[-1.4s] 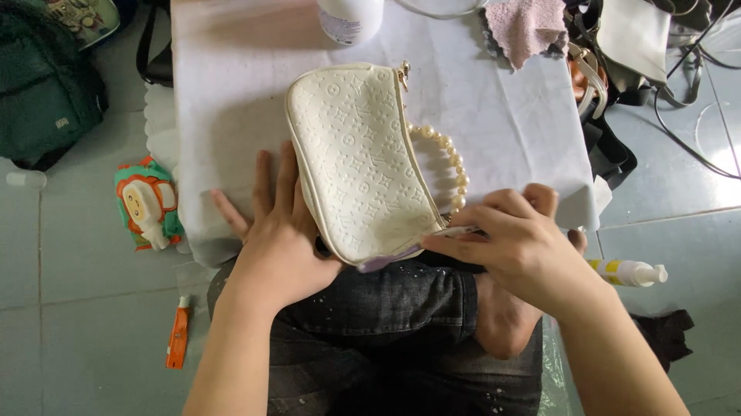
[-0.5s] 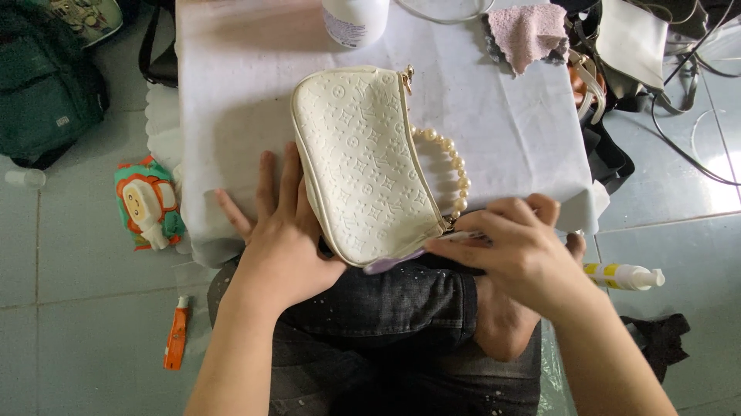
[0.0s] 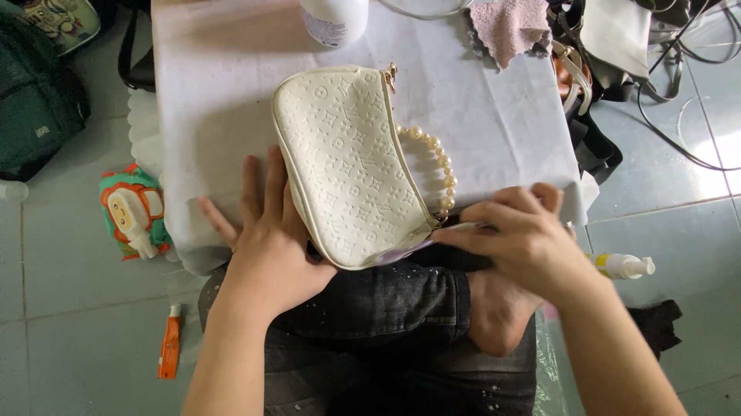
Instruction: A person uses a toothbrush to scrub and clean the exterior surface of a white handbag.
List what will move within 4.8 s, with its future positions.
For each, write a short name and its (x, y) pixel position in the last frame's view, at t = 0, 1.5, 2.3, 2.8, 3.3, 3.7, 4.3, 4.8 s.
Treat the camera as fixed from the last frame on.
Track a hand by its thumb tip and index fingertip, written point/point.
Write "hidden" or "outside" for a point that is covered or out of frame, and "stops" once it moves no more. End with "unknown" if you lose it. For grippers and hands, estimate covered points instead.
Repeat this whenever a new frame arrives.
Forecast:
purple toothbrush: (440, 235) (464, 220) (468, 216) (447, 226) (432, 233) (429, 236) (454, 224) (463, 221)
right hand: (486, 247)/(458, 236) (493, 230)/(458, 227) (495, 229)/(462, 222) (490, 231)/(457, 219) (475, 232)/(436, 235) (465, 238)/(434, 238) (480, 237)/(450, 233) (486, 232)/(450, 228)

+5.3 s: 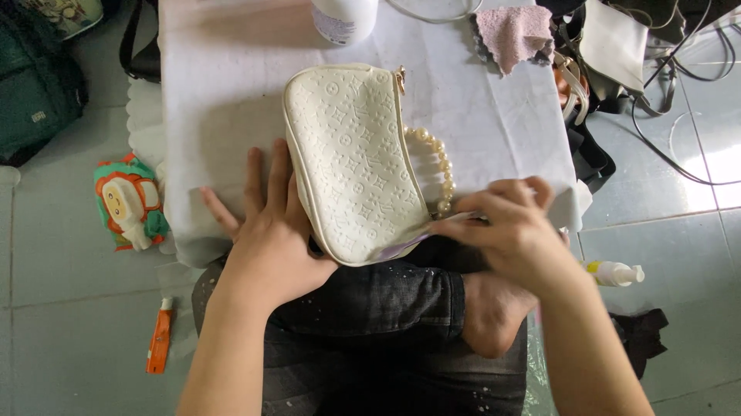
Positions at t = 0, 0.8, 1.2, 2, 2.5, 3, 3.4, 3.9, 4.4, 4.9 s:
purple toothbrush: (440, 225) (460, 221) (455, 219) (460, 222) (542, 206) (492, 244) (472, 228) (461, 229) (465, 220) (457, 214)
right hand: (471, 242)/(449, 215) (487, 226)/(466, 218) (483, 232)/(458, 224) (481, 237)/(453, 229) (542, 221)/(530, 214) (502, 247)/(490, 243) (483, 227)/(488, 227) (467, 229)/(474, 227) (470, 218)/(484, 219) (469, 209)/(487, 206)

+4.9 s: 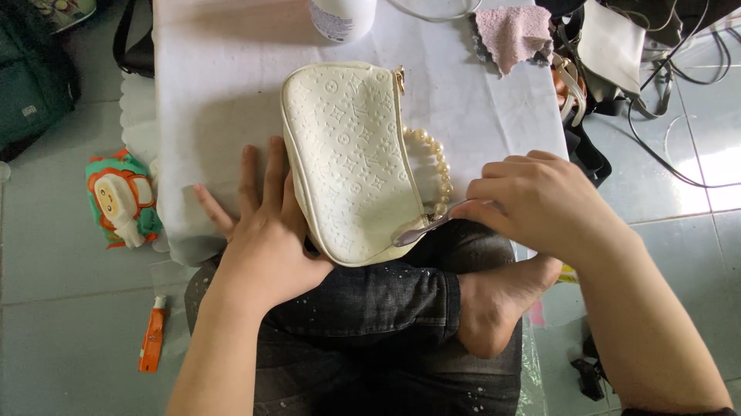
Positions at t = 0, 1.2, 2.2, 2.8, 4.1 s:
purple toothbrush: (453, 213) (467, 202) (414, 161) (412, 160) (425, 155)
right hand: (465, 208)/(483, 205) (474, 200)/(488, 193) (425, 156)/(449, 128) (417, 163)/(445, 126) (431, 160)/(455, 129)

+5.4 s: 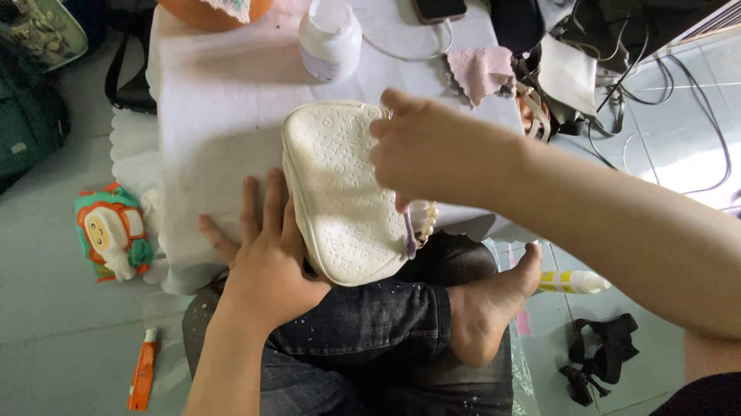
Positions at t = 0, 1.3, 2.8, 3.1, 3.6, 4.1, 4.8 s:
purple toothbrush: (406, 210) (441, 229) (435, 271) (418, 242) (421, 249) (426, 278) (405, 295)
left hand: (339, 268)/(298, 180) (343, 276)/(297, 184) (340, 274)/(311, 177) (335, 275)/(312, 178) (328, 275)/(311, 177) stops
right hand: (407, 189)/(416, 159) (450, 259)/(442, 225) (445, 300)/(435, 263) (436, 286)/(425, 249) (435, 286)/(424, 257) (433, 306)/(423, 282) (411, 323)/(405, 303)

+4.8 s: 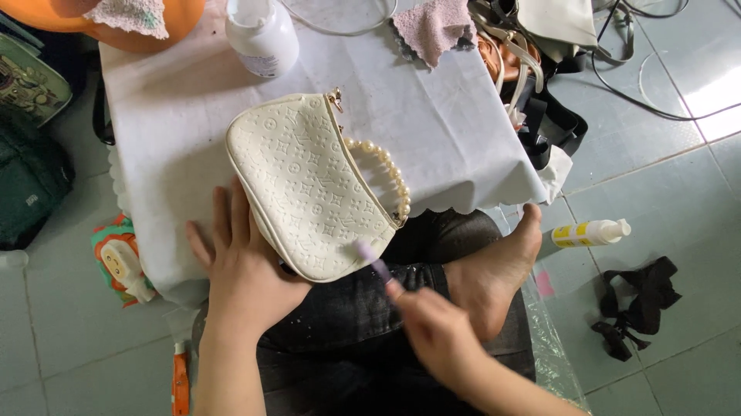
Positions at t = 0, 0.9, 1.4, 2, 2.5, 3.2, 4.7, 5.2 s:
white handbag with pearl handle: (308, 190) (306, 189) (308, 190) (313, 190) (316, 192) (323, 205) hidden hidden
purple toothbrush: (393, 285) (397, 294) (407, 283) (405, 302) (417, 296) (417, 322) (423, 298) (427, 275)
left hand: (320, 262)/(260, 183) (328, 260)/(263, 195) (335, 262)/(261, 194) (355, 268)/(270, 197) (365, 265)/(277, 201) (400, 274)/(332, 227) unknown
right hand: (404, 313)/(392, 294) (417, 316)/(401, 297) (418, 321)/(400, 297) (414, 329)/(403, 319) (424, 337)/(410, 311) (431, 360)/(417, 328) (434, 324)/(422, 304) (438, 301)/(427, 286)

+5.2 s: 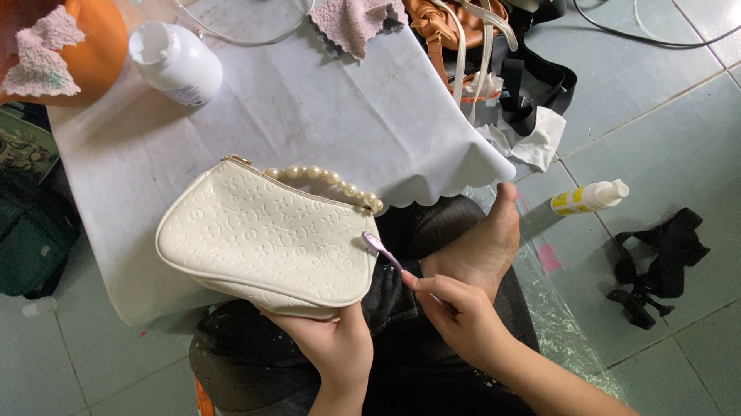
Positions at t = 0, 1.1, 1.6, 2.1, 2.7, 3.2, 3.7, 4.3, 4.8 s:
white handbag with pearl handle: hidden hidden hidden hidden (273, 240) (275, 242) (281, 237) (283, 234) (287, 227)
purple toothbrush: (406, 275) (414, 285) (418, 283) (418, 304) (417, 322) (416, 319) (422, 327) (401, 327) (421, 325)
right hand: (422, 302)/(406, 288) (435, 313)/(416, 301) (441, 310)/(419, 296) (439, 337)/(417, 317) (432, 351)/(413, 330) (434, 351)/(413, 324) (439, 366)/(422, 339) (421, 361)/(401, 336) (434, 344)/(416, 334)

